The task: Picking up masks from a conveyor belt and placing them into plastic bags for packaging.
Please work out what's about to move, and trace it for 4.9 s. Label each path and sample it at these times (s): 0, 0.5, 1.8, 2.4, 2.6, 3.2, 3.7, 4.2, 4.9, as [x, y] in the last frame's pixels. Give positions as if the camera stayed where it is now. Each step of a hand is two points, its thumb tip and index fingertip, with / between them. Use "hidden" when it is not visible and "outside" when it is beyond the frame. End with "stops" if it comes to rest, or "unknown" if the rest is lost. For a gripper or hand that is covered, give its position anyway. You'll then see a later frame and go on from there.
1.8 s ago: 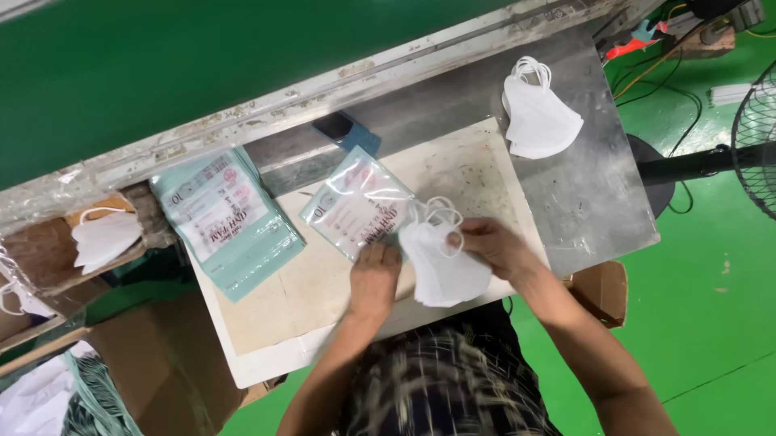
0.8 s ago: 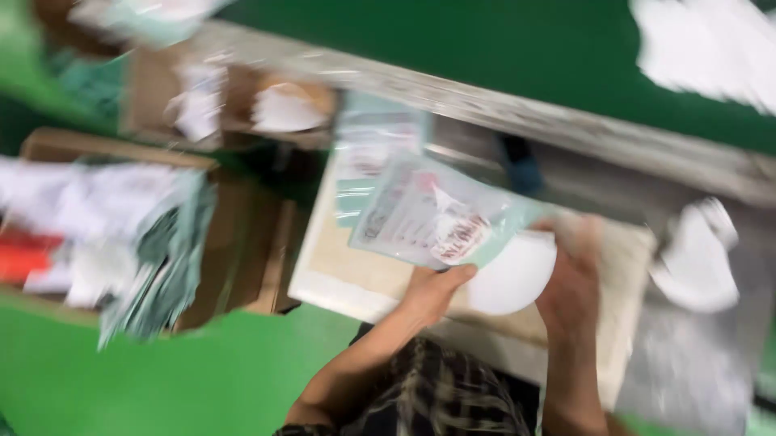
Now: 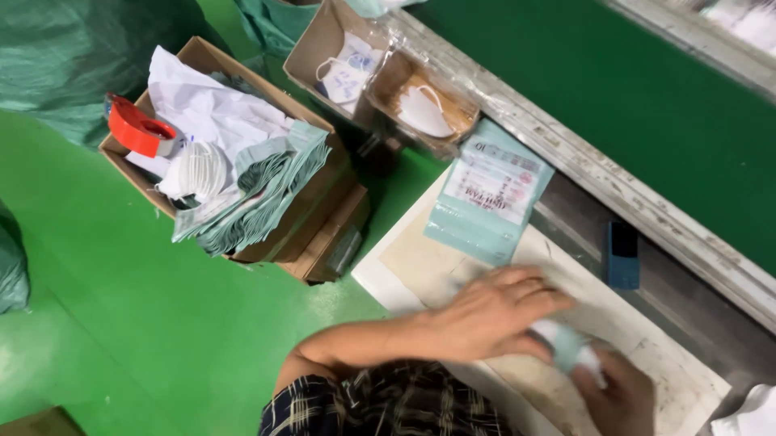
teal printed plastic bag: [552, 337] [545, 325] [540, 16] outside stops
stack of white masks: [564, 344] [542, 329] [556, 32] outside stops
stack of white masks: hidden hidden outside outside outside [613, 325] [611, 335] [608, 385] [588, 327]
left hand: [544, 394]/[552, 384] [543, 307]/[555, 295] [576, 15]/outside outside/[762, 113] [765, 165]/[772, 107] [547, 334]/[585, 275] [539, 345]/[584, 282] [525, 338]/[536, 325] [537, 319]/[545, 289]
right hand: [580, 367]/[585, 342] [602, 348]/[609, 338] [770, 366]/outside [769, 229]/outside [722, 221]/[767, 199] [581, 335]/[648, 312] [567, 339]/[639, 314] [679, 376]/[678, 352] [539, 339]/[546, 323]

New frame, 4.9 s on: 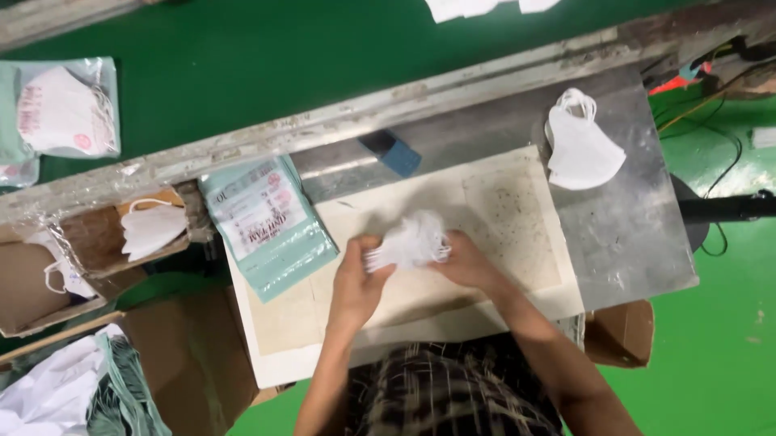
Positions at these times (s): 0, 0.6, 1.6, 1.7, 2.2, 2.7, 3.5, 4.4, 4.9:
teal printed plastic bag: [272, 228] [272, 228] [248, 230] [247, 232] [254, 222] [314, 243] [344, 232] [399, 307] [404, 290]
stack of white masks: [410, 242] [405, 240] [353, 267] [353, 269] [347, 271] [385, 284] [394, 259] [400, 313] [402, 301]
left hand: [392, 268]/[374, 242] [322, 246]/[323, 236] [272, 248]/[269, 238] [273, 251]/[268, 240] [274, 254]/[275, 247] [355, 283]/[358, 276] [379, 266]/[368, 244] [389, 303]/[379, 265] [391, 292]/[391, 280]
right hand: [418, 266]/[414, 246] [420, 227]/[413, 219] [365, 245]/[359, 242] [363, 248]/[356, 244] [358, 249]/[351, 245] [384, 255]/[385, 246] [409, 240]/[404, 226] [412, 313]/[398, 310] [407, 300]/[404, 298]

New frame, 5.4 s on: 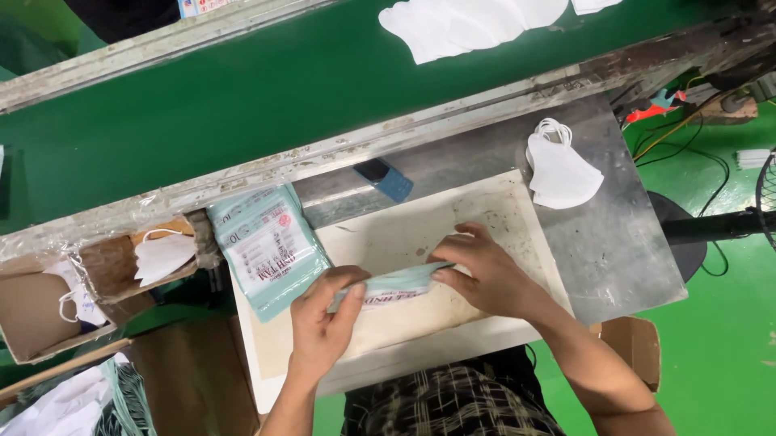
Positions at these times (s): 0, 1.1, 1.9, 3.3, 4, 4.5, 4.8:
teal printed plastic bag: [390, 286] [88, 139] stops
stack of white masks: [393, 294] [94, 131] stops
stack of white masks: [467, 22] [467, 22] [432, 228] [432, 300] [406, 264] [373, 276] [348, 296]
left hand: [361, 286]/[359, 276] [360, 60]/[314, 52] [433, 286]/[400, 180] [398, 295]/[398, 279] [398, 282]/[386, 258] [283, 291]/[279, 282] [306, 308]/[305, 304]
right hand: [434, 279]/[430, 267] [547, 58]/[561, 31] [453, 239]/[459, 176] [456, 238]/[427, 240] [419, 265]/[409, 255] [379, 263]/[373, 256] [353, 279]/[347, 274]

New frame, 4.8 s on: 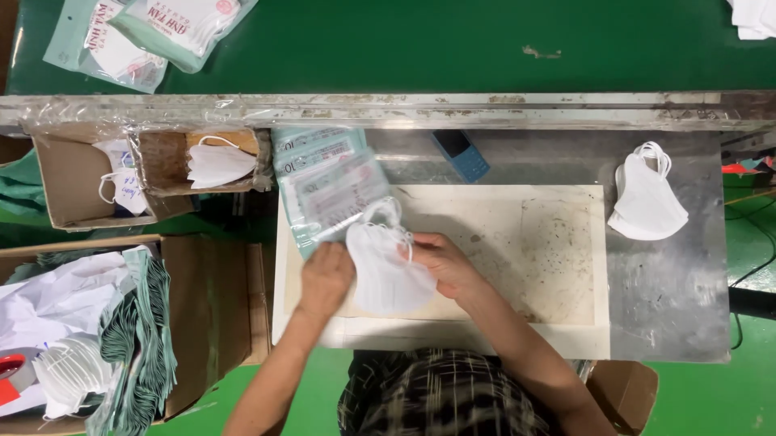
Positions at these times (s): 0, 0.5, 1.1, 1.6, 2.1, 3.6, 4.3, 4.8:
teal printed plastic bag: [337, 202] [401, 216] [358, 216] [399, 224] [430, 291] [291, 45] [298, 34] [298, 34]
stack of white masks: [388, 263] [435, 270] [427, 231] [416, 228] [420, 300] [308, 58] [300, 37] [300, 37]
stack of white masks: hidden hidden hidden hidden outside outside [691, 3] [529, 255]
left hand: [344, 262]/[346, 257] [420, 293]/[417, 269] [411, 259]/[399, 233] [464, 300]/[467, 305] [448, 279]/[445, 267] [254, 20]/outside [589, 25]/outside [467, 303]/[465, 194]
right hand: [401, 248]/[394, 242] [440, 254]/[437, 246] [455, 258]/[452, 232] [461, 240]/[452, 229] [450, 301]/[446, 295] [621, 198]/[647, 168] [614, 81]/[616, 57] [504, 253]/[527, 198]

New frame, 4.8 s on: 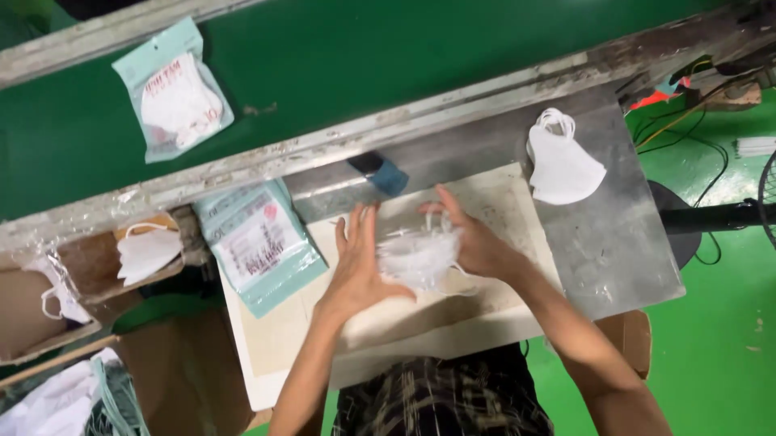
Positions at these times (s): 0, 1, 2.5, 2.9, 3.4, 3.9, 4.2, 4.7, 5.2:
teal printed plastic bag: [263, 249] [263, 249] [251, 252] [245, 250] [281, 268] [268, 263] [237, 302] [301, 331] [215, 421]
stack of white masks: [418, 254] [377, 283] [318, 290] [291, 312] [298, 337] [269, 342] [262, 315] [280, 357] outside
left hand: [414, 305]/[372, 205] [379, 313]/[374, 293] [265, 288]/[262, 279] [269, 292]/[267, 286] [313, 305]/[312, 302] [349, 295]/[337, 272] [332, 287]/[315, 265] [353, 370]/[323, 327] [316, 322]/[309, 306]
right hand: [437, 245]/[441, 187] [444, 240]/[435, 209] [376, 248]/[370, 238] [354, 263]/[349, 259] [364, 273]/[364, 262] [358, 268]/[353, 258] [368, 279]/[360, 262] [390, 285]/[386, 279] [394, 284]/[392, 274]

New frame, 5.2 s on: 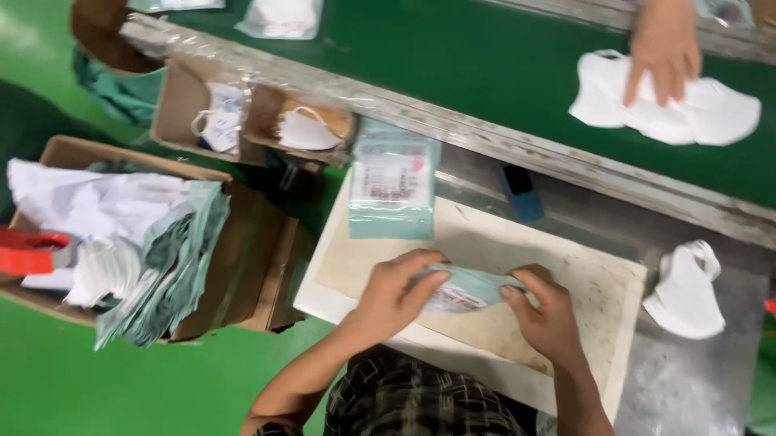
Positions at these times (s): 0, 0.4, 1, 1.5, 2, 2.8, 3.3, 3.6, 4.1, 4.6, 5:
teal printed plastic bag: [464, 288] [389, 317] [511, 294] outside stops
stack of white masks: [461, 297] [391, 324] [508, 302] outside outside outside outside outside outside hidden hidden
stack of white masks: hidden hidden hidden outside outside outside outside outside outside [605, 270] [574, 255]
left hand: [442, 277]/[442, 260] [452, 284]/[454, 269] [487, 263]/[488, 255] [389, 113]/[398, 108] [542, 79]/[551, 73] [554, 95]/[563, 92] [566, 97]/[564, 82] [612, 69]/[563, 42] [669, 134]/[676, 89] [503, 294]/[518, 234] [503, 287]/[487, 228]
right hand: [501, 295]/[502, 286] [497, 287]/[501, 281] [529, 280]/[533, 279] [537, 258]/[550, 245] [541, 265]/[545, 258] [545, 267]/[549, 260] [556, 263]/[562, 255] [771, 193]/outside [718, 161]/[740, 141] [517, 285]/[558, 242] [499, 282]/[536, 236]

